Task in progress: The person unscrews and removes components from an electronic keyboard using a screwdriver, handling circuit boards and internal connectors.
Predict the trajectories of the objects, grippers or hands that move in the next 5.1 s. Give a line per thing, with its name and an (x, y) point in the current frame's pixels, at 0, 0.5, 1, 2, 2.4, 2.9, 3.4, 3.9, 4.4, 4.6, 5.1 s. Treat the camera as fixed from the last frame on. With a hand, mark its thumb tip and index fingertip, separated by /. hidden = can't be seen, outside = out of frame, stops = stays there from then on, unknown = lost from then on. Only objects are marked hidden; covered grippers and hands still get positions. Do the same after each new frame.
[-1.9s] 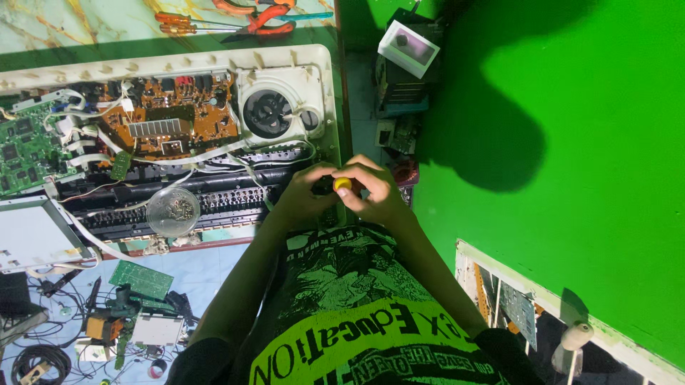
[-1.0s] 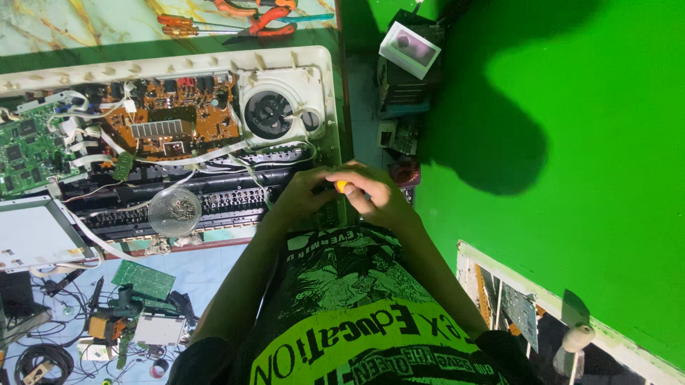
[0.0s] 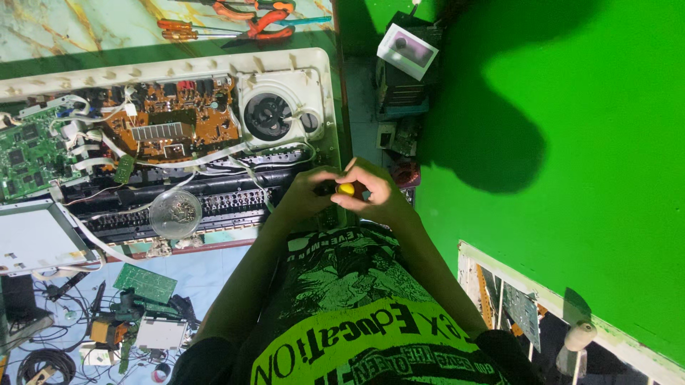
right hand: (334, 201)/(340, 185) (339, 200)/(333, 181) (342, 191)/(332, 179) (339, 200)/(338, 178) (346, 191)/(335, 175) (338, 202)/(341, 178) (339, 197)/(334, 177) (341, 186)/(338, 171) (334, 194)/(337, 179) (333, 195)/(346, 179) (339, 196)/(332, 181)

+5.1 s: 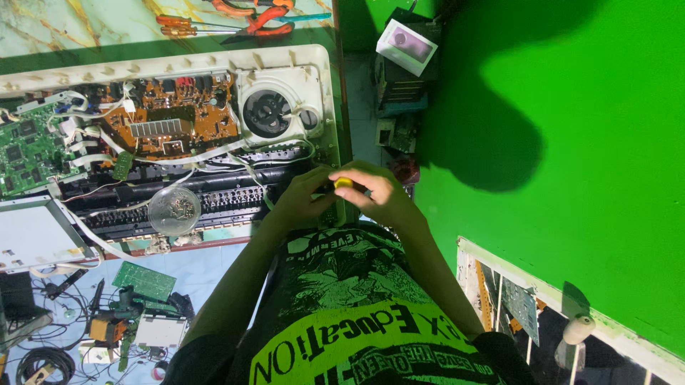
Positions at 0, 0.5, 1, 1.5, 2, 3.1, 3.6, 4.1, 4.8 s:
red screwdriver with yellow cap: (342, 184) (335, 185) (342, 186) (348, 186) (357, 183) (341, 183) (339, 184) (333, 194) (332, 204)
left hand: (337, 197)/(340, 178) (333, 193)/(334, 171) (335, 197)/(340, 177) (342, 193)/(346, 173) (347, 190)/(349, 170) (339, 193)/(339, 172) (337, 193)/(338, 177) (331, 200)/(335, 182) (335, 211)/(340, 187)
right hand: (339, 195)/(332, 180) (343, 190)/(330, 172) (342, 199)/(335, 177) (345, 192)/(336, 174) (346, 192)/(344, 179) (338, 195)/(334, 176) (341, 194)/(330, 172) (328, 207)/(331, 184) (325, 218)/(330, 195)

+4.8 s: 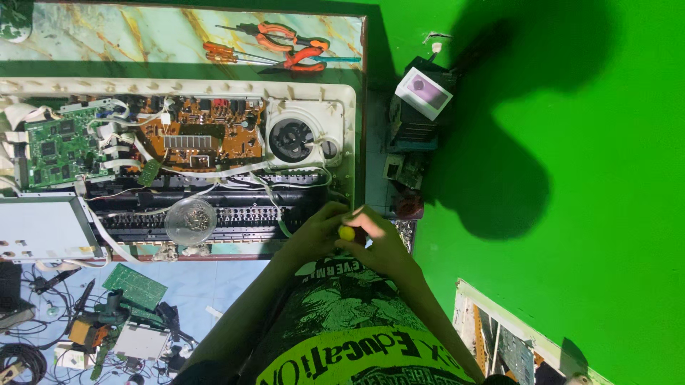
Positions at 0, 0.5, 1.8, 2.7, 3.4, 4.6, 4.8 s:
red screwdriver with yellow cap: (346, 232) (354, 232) (360, 221) (348, 215) (354, 214) (351, 222) (339, 218)
left hand: (347, 239)/(354, 216) (349, 235)/(355, 218) (347, 228)/(352, 209) (349, 222)/(351, 204) (350, 220)/(354, 205) (347, 223)/(354, 206) (338, 220)/(342, 202)
right hand: (338, 245)/(345, 223) (350, 243)/(347, 220) (346, 231)/(358, 213) (345, 225)/(340, 200) (353, 223)/(348, 205) (345, 236)/(353, 217) (340, 247)/(345, 234)

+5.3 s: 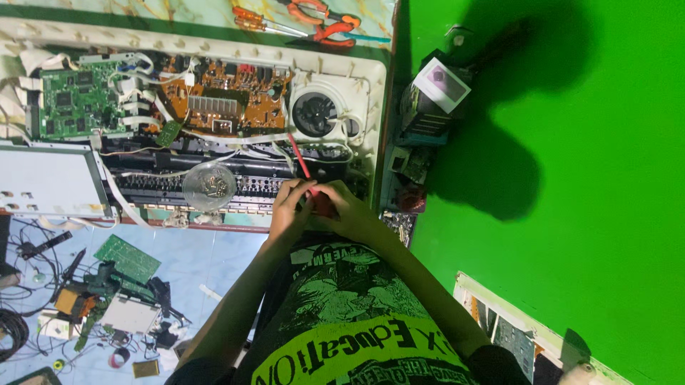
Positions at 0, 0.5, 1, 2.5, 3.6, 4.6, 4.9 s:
red screwdriver with yellow cap: (310, 180) (302, 173) (295, 180) (286, 188) (288, 185) (298, 169) (302, 163)
left hand: (311, 202)/(313, 182) (314, 205)/(316, 186) (346, 203)/(348, 188) (356, 200)/(360, 181) (359, 201)/(360, 183) (353, 201)/(356, 186) (340, 199)/(341, 186)
right hand: (315, 222)/(313, 186) (320, 222)/(316, 192) (353, 214)/(355, 202) (353, 222)/(365, 199) (354, 224)/(366, 203) (358, 201)/(364, 179) (355, 196)/(363, 172)

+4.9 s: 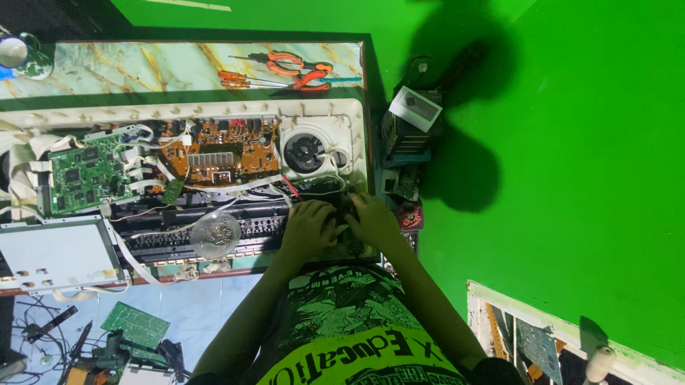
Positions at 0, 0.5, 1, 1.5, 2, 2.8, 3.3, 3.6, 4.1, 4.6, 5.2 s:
red screwdriver with yellow cap: (296, 196) (306, 209) (311, 124) stops
round black speaker: (304, 153) (304, 153) (304, 153) (304, 153) (304, 153) (304, 153) (304, 153) (304, 153) (304, 153) (304, 153) (323, 99)
left hand: (333, 222)/(332, 209) (316, 218)/(315, 209) (316, 237)/(314, 225) (319, 247)/(317, 236) (319, 249)/(316, 238) (316, 198)/(314, 188) (316, 157)/(309, 152) (327, 139)/(317, 136) (309, 130)/(290, 121) (323, 107)/(303, 102) (337, 106)/(326, 104)
right hand: (347, 217)/(352, 193) (332, 225)/(336, 199) (338, 240)/(340, 213) (336, 255)/(333, 228) (337, 256)/(334, 228) (338, 205)/(337, 181) (332, 154)/(320, 133) (336, 124)/(325, 110) (322, 114)/(308, 98) (327, 87)/(310, 78) (333, 85)/(321, 87)

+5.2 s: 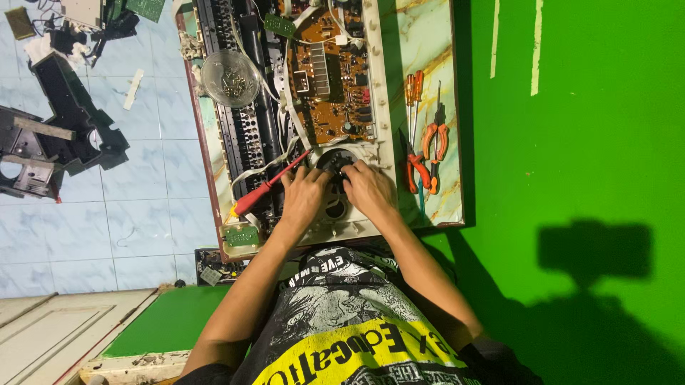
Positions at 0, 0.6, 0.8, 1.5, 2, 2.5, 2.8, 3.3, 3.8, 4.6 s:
round black speaker: (336, 168) (336, 167) (340, 168) (335, 180) (340, 190) (340, 186) stops
right hand: (345, 182)/(345, 168) (343, 182)/(346, 173) (340, 180)/(344, 172) (338, 191)/(344, 188) (348, 181)/(340, 181) (352, 175)/(347, 167) (344, 177)/(343, 163) (344, 179)/(336, 162) stops

